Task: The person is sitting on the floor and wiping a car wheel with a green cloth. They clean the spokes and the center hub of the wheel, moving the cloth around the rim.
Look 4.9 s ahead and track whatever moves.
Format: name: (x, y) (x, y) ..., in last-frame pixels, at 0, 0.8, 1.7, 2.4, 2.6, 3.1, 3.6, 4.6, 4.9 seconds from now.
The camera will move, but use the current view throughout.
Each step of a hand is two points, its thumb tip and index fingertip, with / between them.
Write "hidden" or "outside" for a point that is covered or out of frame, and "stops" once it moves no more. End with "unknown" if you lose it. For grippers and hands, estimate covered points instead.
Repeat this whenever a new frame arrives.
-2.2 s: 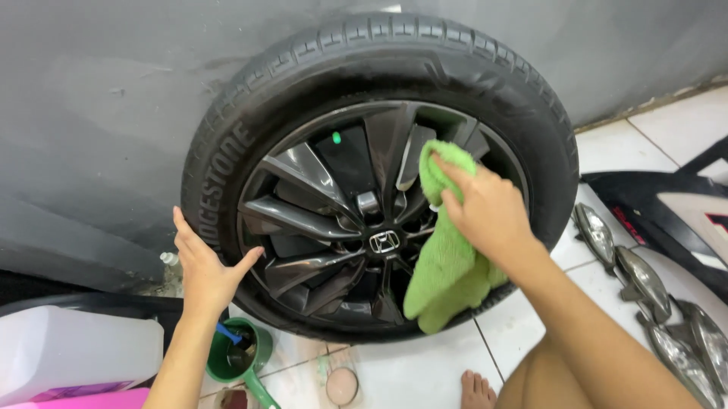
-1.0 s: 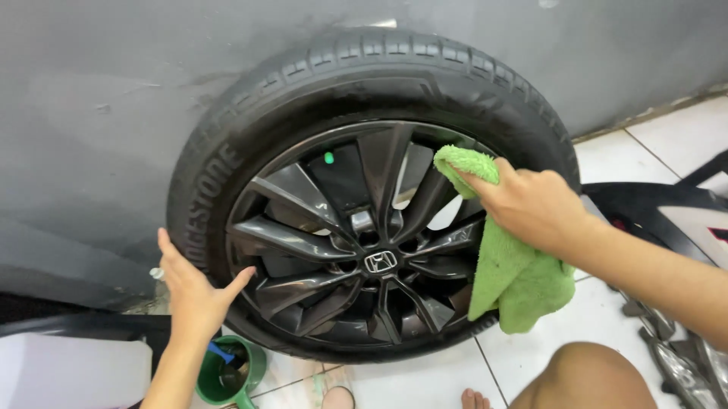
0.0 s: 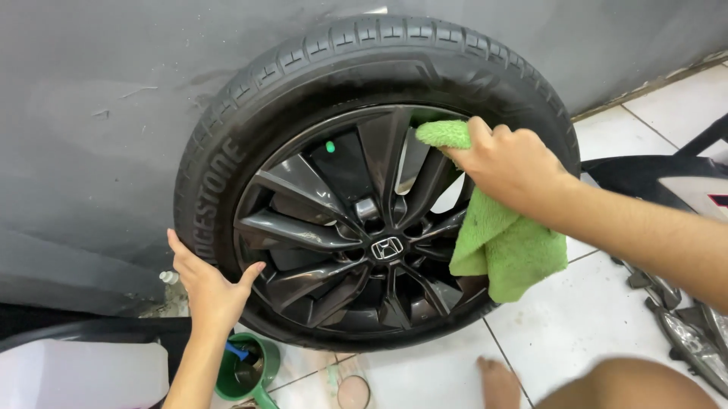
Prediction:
green microfiber cloth: (500, 227) (476, 256) (472, 263) (473, 259) (480, 257) (483, 246) (492, 248) (511, 270) (506, 259)
left hand: (255, 268)/(167, 233) (264, 264)/(172, 229) stops
right hand: (475, 150)/(460, 145) (457, 198)/(447, 172) (470, 223)/(461, 177) (470, 213)/(462, 162) (478, 206)/(475, 156) (479, 185)/(474, 133) (491, 187)/(483, 139) (517, 219)/(511, 178) (510, 211)/(505, 168)

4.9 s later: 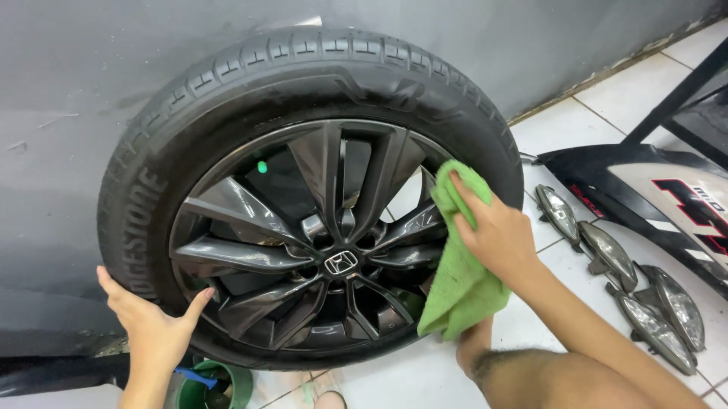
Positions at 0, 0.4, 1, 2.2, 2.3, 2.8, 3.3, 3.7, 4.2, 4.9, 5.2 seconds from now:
green microfiber cloth: (460, 264) (464, 270) (473, 280) (500, 239) (504, 247) (458, 276) (440, 282) (400, 290) (427, 298) (422, 309) (415, 311)
right hand: (460, 215)/(451, 172) (471, 221)/(465, 182) (473, 245)/(468, 206) (478, 196)/(451, 191) (488, 213)/(440, 197) (441, 233)/(421, 199) (421, 243)/(408, 214) (396, 249)/(384, 225) (399, 270)/(394, 235) (401, 280)/(377, 244) (396, 285)/(376, 252)

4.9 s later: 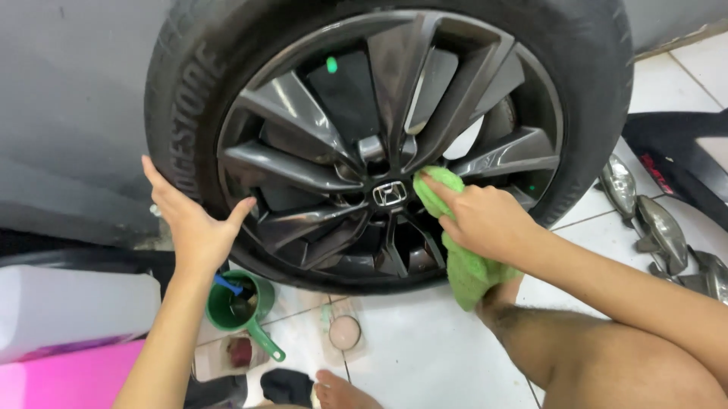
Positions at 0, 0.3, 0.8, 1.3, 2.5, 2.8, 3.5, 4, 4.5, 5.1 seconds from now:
green microfiber cloth: (464, 252) (457, 253) (465, 254) (450, 249) (433, 241) (426, 248) (437, 254) (421, 245) (403, 238) (404, 233)
right hand: (447, 220)/(426, 179) (442, 224)/(423, 188) (449, 220)/(421, 191) (435, 213)/(405, 180) (422, 193)/(415, 137) (415, 224)/(402, 165) (426, 221)/(393, 185) (399, 214)/(374, 162) (388, 207)/(367, 153) (398, 193)/(376, 149)

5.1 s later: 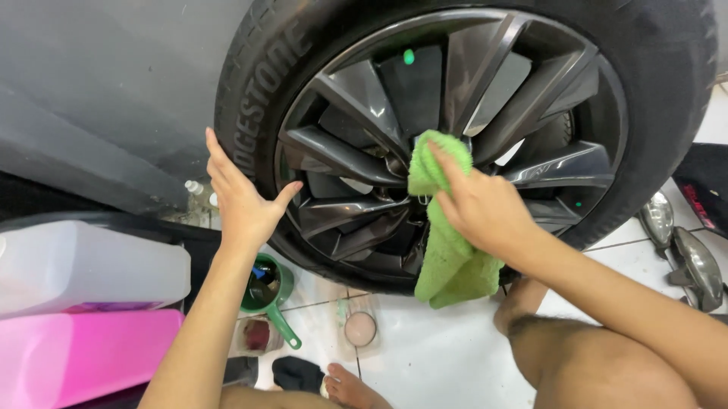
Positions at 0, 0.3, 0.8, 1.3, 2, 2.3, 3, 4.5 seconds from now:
green microfiber cloth: (447, 233) (439, 230) (428, 231) (432, 234) (410, 246) (420, 260) (435, 261) (471, 266)
right hand: (446, 193)/(430, 147) (428, 188)/(420, 135) (416, 202)/(415, 146) (421, 211)/(407, 156) (393, 225)/(379, 174) (401, 230)/(383, 200) (426, 228)/(412, 204) (460, 245)/(427, 213)

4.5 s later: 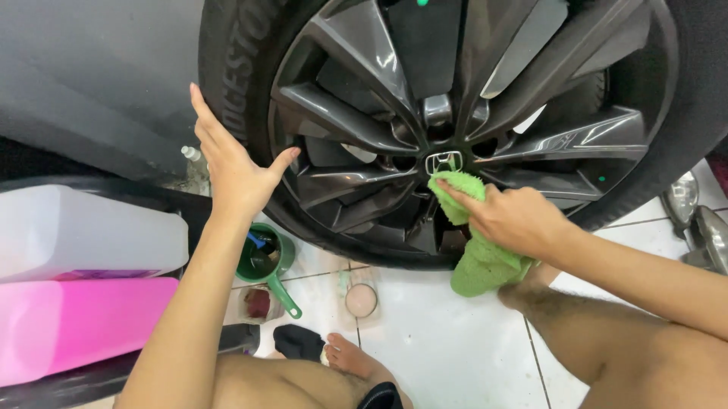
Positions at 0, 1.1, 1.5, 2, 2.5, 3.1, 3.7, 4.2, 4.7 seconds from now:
green microfiber cloth: (482, 241) (480, 244) (482, 246) (498, 255) (495, 237) (484, 245) (486, 229) (495, 238) (466, 240)
left hand: (299, 147)/(192, 89) (299, 150)/(193, 92) (299, 149)/(194, 92) (298, 151)/(193, 93) (297, 139)/(204, 88) (435, 198)/(438, 195) (361, 121)/(363, 121) (300, 128)/(194, 71) (306, 122)/(197, 68)
right hand: (471, 219)/(437, 183) (467, 215)/(438, 185) (474, 220)/(443, 188) (490, 232)/(466, 202) (484, 215)/(461, 171) (474, 226)/(440, 201) (483, 187)/(471, 162) (495, 187)/(451, 176) (464, 192)/(477, 189)

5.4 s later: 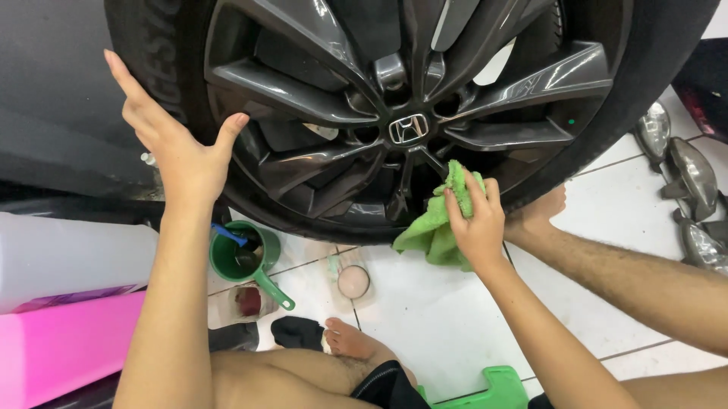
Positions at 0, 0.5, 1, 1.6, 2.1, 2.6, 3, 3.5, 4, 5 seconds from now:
green microfiber cloth: (441, 222) (440, 221) (452, 229) (456, 229) (453, 227) (466, 236) (468, 236) (463, 230) (463, 229) (429, 241)
left hand: (253, 108)/(108, 66) (250, 106)/(103, 67) (250, 107)/(104, 67) (246, 109)/(109, 70) (236, 114)/(108, 70) (198, 114)/(113, 54) (193, 71)/(106, 42) (194, 64)/(102, 43) (194, 66)/(100, 43) (196, 58)/(98, 40)
right hand: (450, 192)/(461, 170) (457, 192)/(462, 166) (470, 196)/(476, 174) (468, 197)/(475, 183) (459, 189)/(466, 171) (484, 203)/(484, 184) (483, 208)/(480, 181) (474, 203)/(483, 180) (476, 205)/(485, 180) (417, 209)/(423, 197)

